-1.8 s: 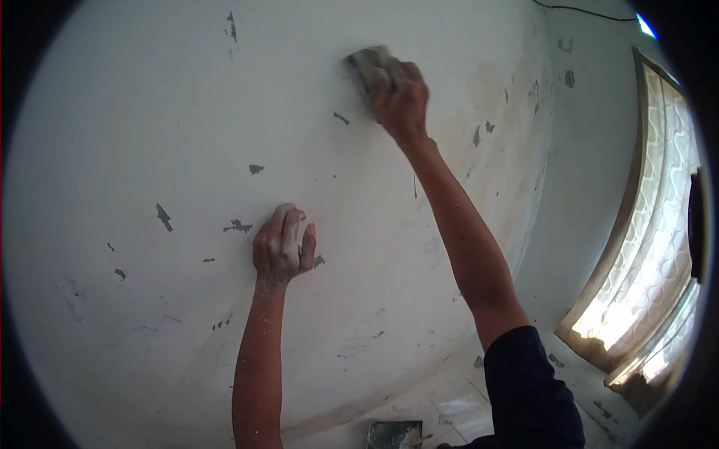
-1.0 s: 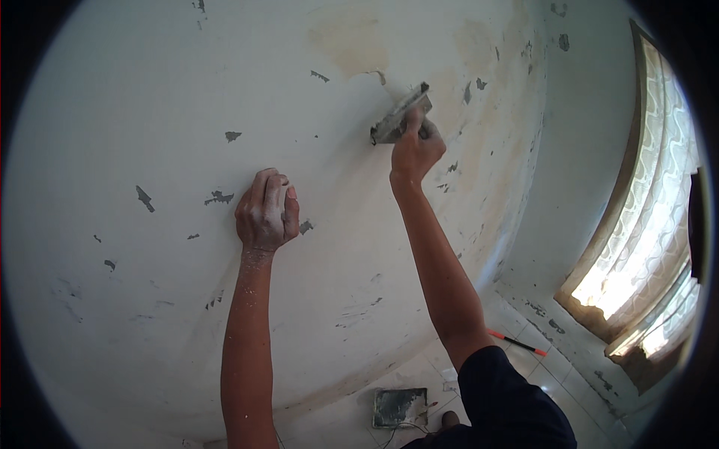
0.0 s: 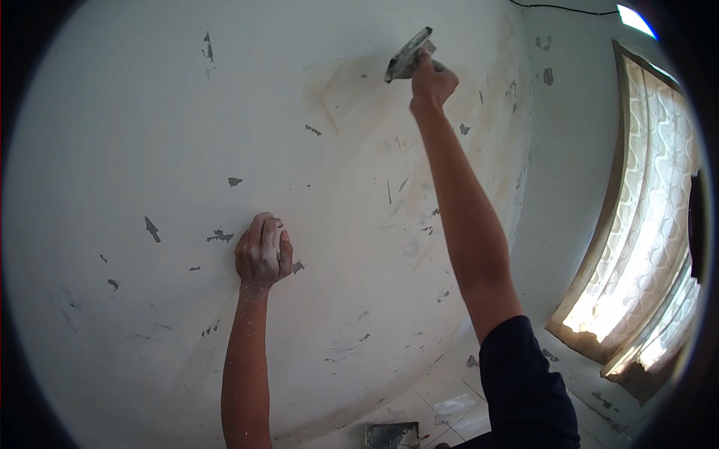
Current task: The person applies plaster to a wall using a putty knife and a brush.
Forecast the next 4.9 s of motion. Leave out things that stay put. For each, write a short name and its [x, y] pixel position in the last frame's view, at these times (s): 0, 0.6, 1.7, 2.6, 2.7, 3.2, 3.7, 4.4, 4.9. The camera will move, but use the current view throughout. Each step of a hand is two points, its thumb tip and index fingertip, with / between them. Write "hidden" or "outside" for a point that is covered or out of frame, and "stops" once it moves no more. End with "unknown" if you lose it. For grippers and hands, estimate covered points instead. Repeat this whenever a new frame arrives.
rectangular plastering trowel: [409, 55] [344, 88] [417, 150] [339, 189] [371, 177] [412, 167] [425, 190] [366, 191] [379, 304]
right hand: [415, 46]/[413, 57] [356, 75]/[351, 80] [424, 149]/[415, 146] [353, 182]/[361, 174] [382, 168]/[383, 167] [423, 171]/[423, 167] [436, 185]/[442, 178] [379, 189]/[384, 175] [387, 302]/[380, 296]

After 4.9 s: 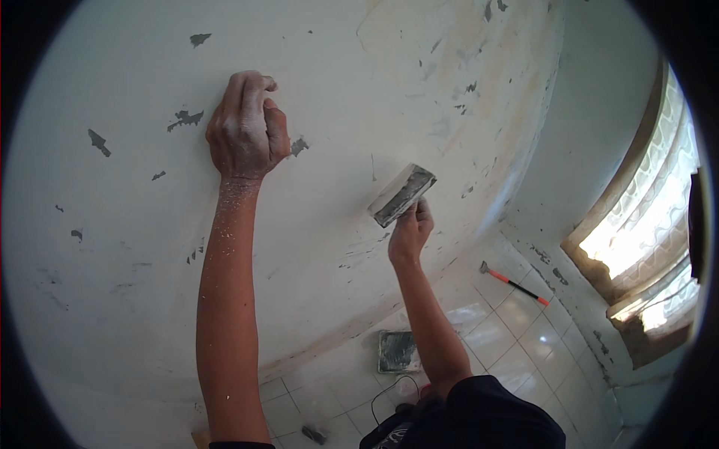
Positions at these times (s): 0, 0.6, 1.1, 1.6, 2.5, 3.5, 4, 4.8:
rectangular plastering trowel: [402, 195] [380, 148] [450, 80] [372, 3] [355, 21] outside outside outside
right hand: [413, 192]/[403, 185] [400, 146]/[391, 145] [466, 77]/[451, 76] outside/[398, 1] [380, 5]/outside outside outside outside

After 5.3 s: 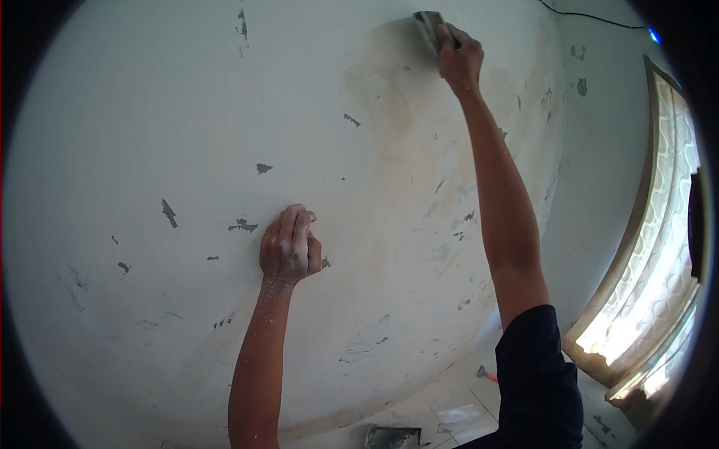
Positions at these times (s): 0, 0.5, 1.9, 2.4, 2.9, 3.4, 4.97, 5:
rectangular plastering trowel: [431, 34] [313, 124] [416, 89] [456, 123] [398, 56] [479, 36] [441, 35] [433, 32]
left hand: [306, 234]/[309, 220] [298, 234]/[302, 219] [300, 235]/[302, 220] [298, 233]/[300, 219] [298, 235]/[301, 220] [296, 236]/[297, 221] stops
right hand: [441, 29]/[445, 29] [337, 120]/[342, 103] [429, 92]/[435, 84] [461, 116]/[458, 119] [421, 47]/[422, 55] [487, 30]/[487, 40] [450, 24]/[454, 26] [442, 24]/[447, 25]

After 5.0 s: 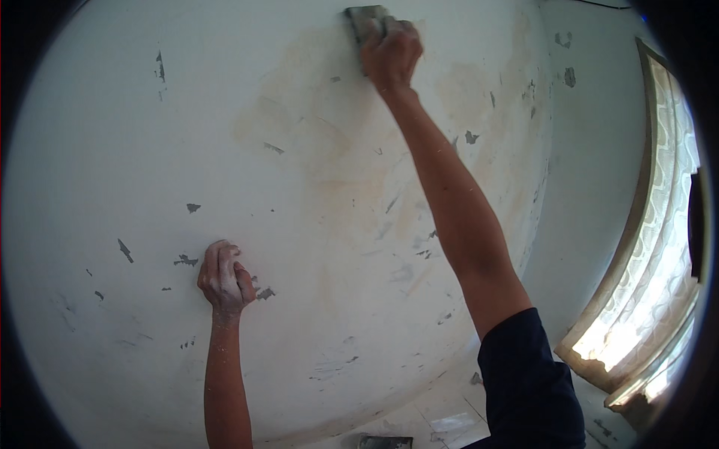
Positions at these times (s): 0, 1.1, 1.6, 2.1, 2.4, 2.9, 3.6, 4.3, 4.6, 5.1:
rectangular plastering trowel: [367, 33] [279, 100] [416, 42] [276, 182] [390, 137] [372, 178] [257, 121] [262, 110] [359, 134] [309, 212]
right hand: [374, 22]/[383, 23] [292, 101]/[292, 83] [423, 29]/[425, 34] [299, 181]/[297, 162] [398, 135]/[404, 131] [388, 163]/[390, 160] [267, 111]/[278, 99] [275, 112]/[277, 95] [363, 133]/[368, 121] [334, 213]/[330, 194]

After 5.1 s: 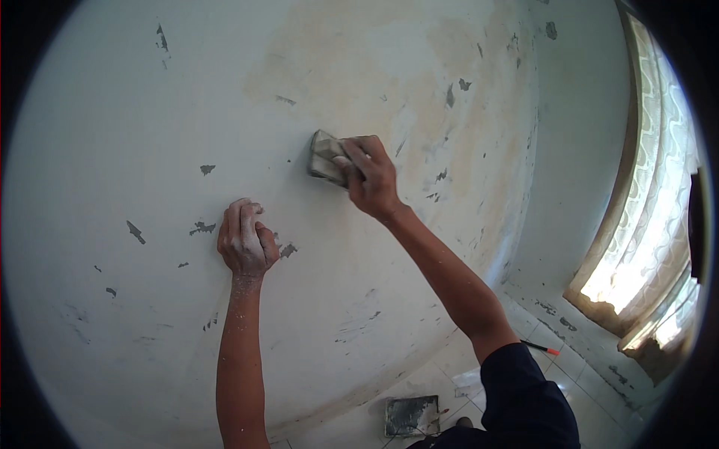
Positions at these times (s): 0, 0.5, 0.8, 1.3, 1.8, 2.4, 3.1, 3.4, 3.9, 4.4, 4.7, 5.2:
rectangular plastering trowel: [330, 158] [344, 150] [348, 206] [342, 205] [420, 252] [438, 315] [439, 420] outside outside outside outside [397, 439]
left hand: [260, 223]/[257, 207] [262, 223]/[259, 206] [259, 222]/[258, 205] [260, 221]/[259, 204] [263, 218]/[261, 203] [373, 391]/[368, 384] [459, 434]/[442, 433] outside outside outside outside [396, 444]/[394, 438]
right hand: [355, 157]/[350, 138] [368, 160]/[367, 141] [373, 203]/[369, 185] [359, 209]/[363, 194] [429, 251]/[413, 242] [449, 317]/[434, 309] [454, 413]/[438, 409] [458, 442]/[448, 437] [467, 439]/[463, 435] [448, 431]/[447, 427] [417, 404]/[412, 403] [434, 379]/[424, 379]

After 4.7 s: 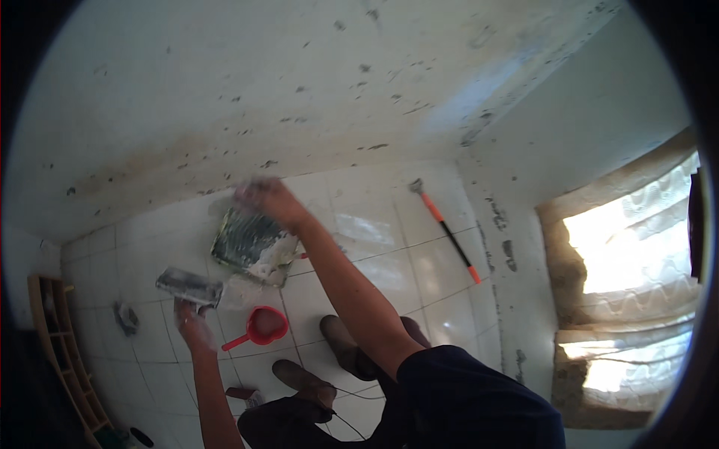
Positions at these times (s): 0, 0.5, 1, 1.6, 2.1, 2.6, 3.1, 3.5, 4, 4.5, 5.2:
rectangular plastering trowel: [189, 287] [204, 266] [195, 263] [207, 270] [205, 274] [202, 279] [204, 279] [208, 276] stops
small clear plastic cup: hidden hidden hidden hidden hidden [238, 283] [234, 286] [266, 259] [268, 259] [268, 258] [236, 282]
left hand: [181, 301]/[180, 289] [197, 274]/[200, 263] [183, 271]/[190, 257] [194, 271]/[205, 264] [190, 276]/[201, 271] [188, 280]/[195, 273] [195, 282]/[199, 272] [195, 278]/[203, 269] [195, 275]/[207, 269] [201, 279]/[206, 268] [196, 277]/[208, 274]
right hand: [242, 196]/[238, 193] [294, 158]/[277, 148] [253, 227]/[253, 218] [281, 266]/[280, 261] [242, 295]/[239, 296] [244, 291]/[245, 291] [238, 284]/[240, 280] [269, 267]/[272, 257] [278, 266]/[276, 254] [271, 261]/[273, 253] [244, 282]/[240, 281]

